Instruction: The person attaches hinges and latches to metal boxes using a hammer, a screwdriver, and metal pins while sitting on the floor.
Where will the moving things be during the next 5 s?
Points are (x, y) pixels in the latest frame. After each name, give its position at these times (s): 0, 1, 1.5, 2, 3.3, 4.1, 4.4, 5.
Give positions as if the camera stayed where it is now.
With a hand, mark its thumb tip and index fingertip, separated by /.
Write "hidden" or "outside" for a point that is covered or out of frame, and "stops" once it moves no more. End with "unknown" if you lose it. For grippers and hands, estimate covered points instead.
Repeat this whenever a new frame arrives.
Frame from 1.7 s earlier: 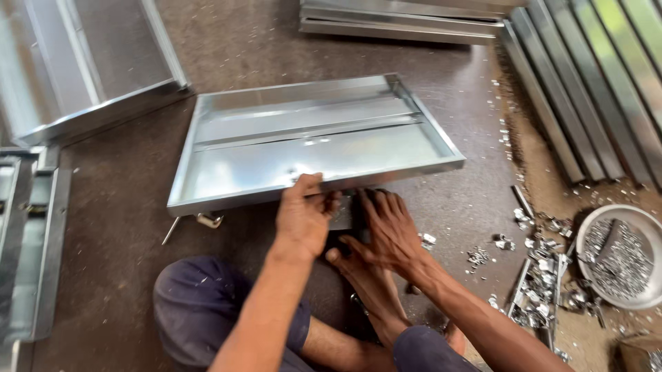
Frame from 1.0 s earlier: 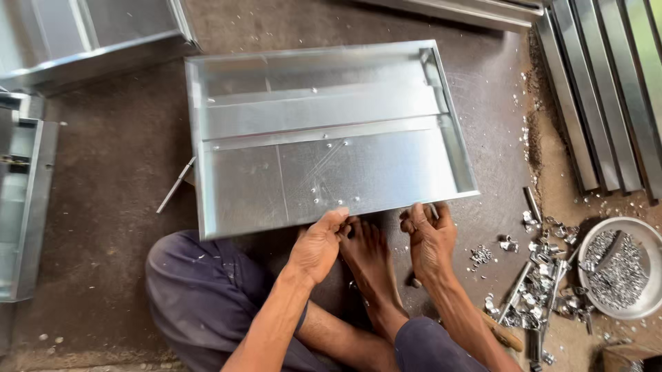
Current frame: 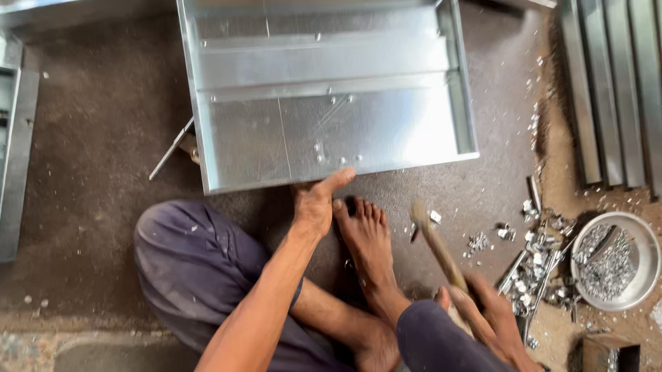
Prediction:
shallow sheet-metal box door: (326, 83) (333, 76) (369, 80) (391, 70) (410, 69) (425, 87) stops
wooden-handled hammer: (443, 258) (567, 292) (466, 87) (453, 168) (520, 257) (500, 238) stops
small shiny latch bracket: (434, 217) (434, 217) (434, 217) (434, 217) (434, 217) (445, 229) (427, 232) (421, 221)
left hand: (348, 177)/(339, 165) (349, 179)/(333, 161) (365, 152)/(361, 156) (378, 158)/(379, 154) (364, 164)/(351, 146) (460, 228)/(465, 226) (447, 233)/(447, 213) (438, 227)/(436, 219)
right hand: (456, 292)/(451, 283) (415, 232)/(409, 233) (427, 148)/(450, 142) (448, 219)/(449, 233) (355, 216)/(348, 195) (510, 277)/(514, 270) (512, 257)/(512, 253) (500, 237)/(505, 236)

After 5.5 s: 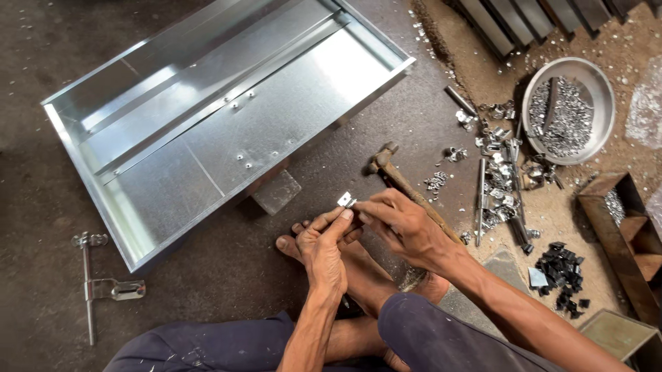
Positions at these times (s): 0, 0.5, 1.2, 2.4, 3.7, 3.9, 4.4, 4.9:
shallow sheet-metal box door: (222, 116) (222, 116) (258, 97) outside (245, 140) (243, 158) (252, 139) (266, 135)
wooden-handled hammer: (409, 191) (409, 191) (409, 191) (409, 191) (409, 191) (409, 191) (431, 228) (346, 225)
small shiny latch bracket: (346, 200) (353, 219) (323, 192) (183, 77) hidden hidden hidden hidden
left hand: (345, 214)/(348, 209) (340, 226)/(342, 216) (237, 176)/(249, 144) (163, 80)/(121, 9) (294, 232)/(287, 211) (288, 238)/(284, 218) (287, 238)/(279, 227) (303, 230)/(305, 218)
right hand: (367, 221)/(359, 204) (362, 224)/(356, 212) (336, 196)/(327, 178) (200, 78)/(190, 50) (355, 171)/(366, 154) (385, 197)/(394, 173) (459, 250)/(455, 226) (384, 245)/(393, 247)

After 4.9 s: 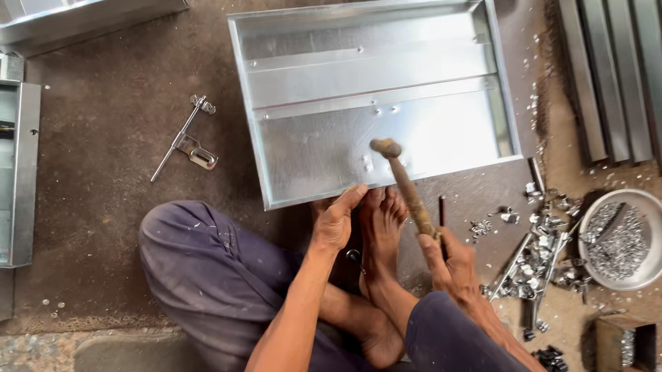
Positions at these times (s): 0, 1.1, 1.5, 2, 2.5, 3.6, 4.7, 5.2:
shallow sheet-metal box door: (374, 99) (374, 97) (385, 89) (413, 71) (409, 92) (394, 76) (407, 85) (432, 63)
wooden-handled hammer: (412, 198) (421, 197) (457, 188) (484, 200) (484, 200) (480, 218) (460, 206) (464, 174)
left hand: (357, 193)/(363, 184) (361, 184)/(350, 181) (361, 141)/(362, 136) (357, 95)/(353, 101) (374, 177)/(393, 182) (328, 135)/(301, 126) (328, 129)/(296, 124) (411, 117)/(395, 114)
right hand: (425, 238)/(427, 248) (449, 246)/(445, 247) (468, 229)/(481, 220) (351, 161)/(363, 118) (390, 171)/(398, 150) (497, 247)/(493, 252) (425, 224)/(427, 222) (472, 201)/(487, 188)

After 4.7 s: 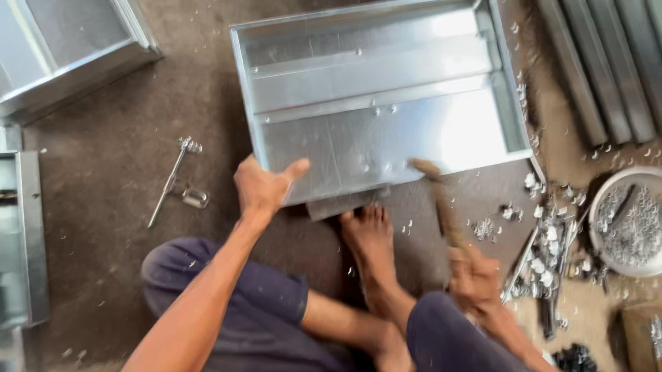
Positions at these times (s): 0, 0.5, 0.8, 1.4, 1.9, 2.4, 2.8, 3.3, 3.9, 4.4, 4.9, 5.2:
shallow sheet-metal box door: (378, 101) (393, 82) (336, 86) (325, 141) stops
wooden-handled hammer: (447, 215) (446, 182) (488, 228) stops
sliding bolt latch with hasp: (175, 185) (175, 185) (175, 185) (189, 185) (208, 176) (353, 137) (330, 134) (268, 122) (258, 126) (253, 128) (262, 129) (258, 134)
small shiny latch bracket: hidden hidden outside (301, 178) stops
left hand: (304, 156)/(273, 154) (380, 139)/(364, 137) outside/(234, 14) (209, 156)/(209, 150) (229, 157)/(222, 155) (419, 160)/(419, 154) (388, 138)/(386, 136) (306, 128)/(303, 119) (303, 132)/(299, 121) (302, 127)/(304, 118) (307, 129)/(308, 123) (309, 131)/(309, 124)
right hand: (415, 236)/(418, 233) (459, 207)/(472, 193) (436, 207)/(424, 181) (526, 229)/(527, 220) (507, 191)/(509, 193) (501, 168)/(500, 164) (501, 156)/(501, 155) (365, 112)/(365, 112) (309, 116)/(305, 116) (320, 119)/(315, 118) (317, 130)/(334, 105) (317, 129)/(332, 109)

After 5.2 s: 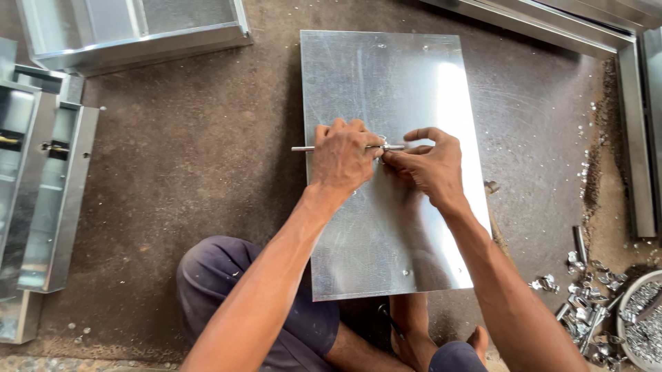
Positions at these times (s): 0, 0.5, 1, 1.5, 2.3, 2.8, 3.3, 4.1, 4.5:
shallow sheet-metal box door: (393, 165) (388, 166) (626, 201) (451, 187) (420, 155) (413, 102) (381, 154) (379, 157) (378, 161)
wooden-handled hammer: (495, 225) (495, 225) (495, 225) (495, 225) (495, 225) (495, 225) (525, 269) (478, 235) (460, 219)
sliding bolt latch with hasp: (348, 149) (341, 149) (396, 209) (447, 264) (444, 217) (417, 165) hidden hidden hidden
rectangular steel anvil block: hidden hidden (416, 257) (443, 263) (486, 273) (444, 228) hidden hidden hidden
left hand: (378, 150)/(378, 143) (332, 181)/(320, 143) outside (440, 285)/(475, 269) (380, 174)/(404, 166) (366, 112)/(393, 106) (348, 192)/(367, 187) (353, 192)/(372, 188) (355, 191)/(374, 187)
right hand: (389, 151)/(405, 135) (387, 149)/(381, 135) outside/(654, 266) (475, 223)/(461, 214) (463, 238)/(454, 221) (405, 176)/(427, 171) (506, 253)/(535, 250) (479, 302)/(468, 299) (467, 274)/(453, 285)

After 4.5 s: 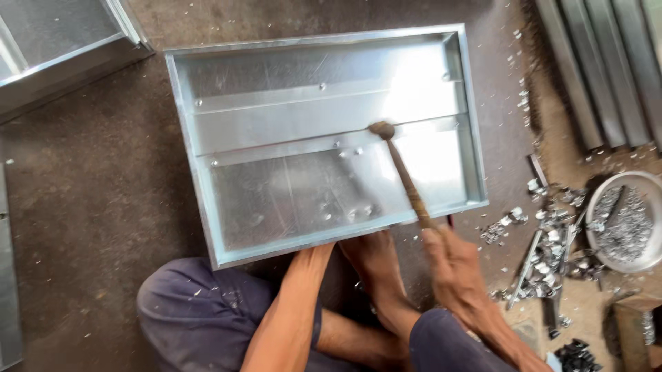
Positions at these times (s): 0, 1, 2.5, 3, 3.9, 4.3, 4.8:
shallow sheet-metal box door: (329, 143) (336, 145) (383, 132) (391, 130) (391, 130) (391, 130) outside
wooden-handled hammer: (408, 184) (435, 180) (501, 144) (470, 166) (512, 264) (447, 262) (478, 179)
sliding bolt latch with hasp: hidden hidden (415, 228) (415, 228) (415, 228) (415, 228) outside
left hand: (313, 178)/(331, 169) (321, 185)/(341, 177) (414, 254)/(431, 185) (361, 218)/(407, 170) (360, 219)/(411, 171) (359, 211)/(393, 165) outside
right hand: (431, 234)/(423, 247) (456, 227)/(447, 239) (471, 206)/(488, 198) (463, 235)/(453, 243) (455, 249)/(449, 260) (464, 301)/(461, 301) (539, 129)/(581, 105)

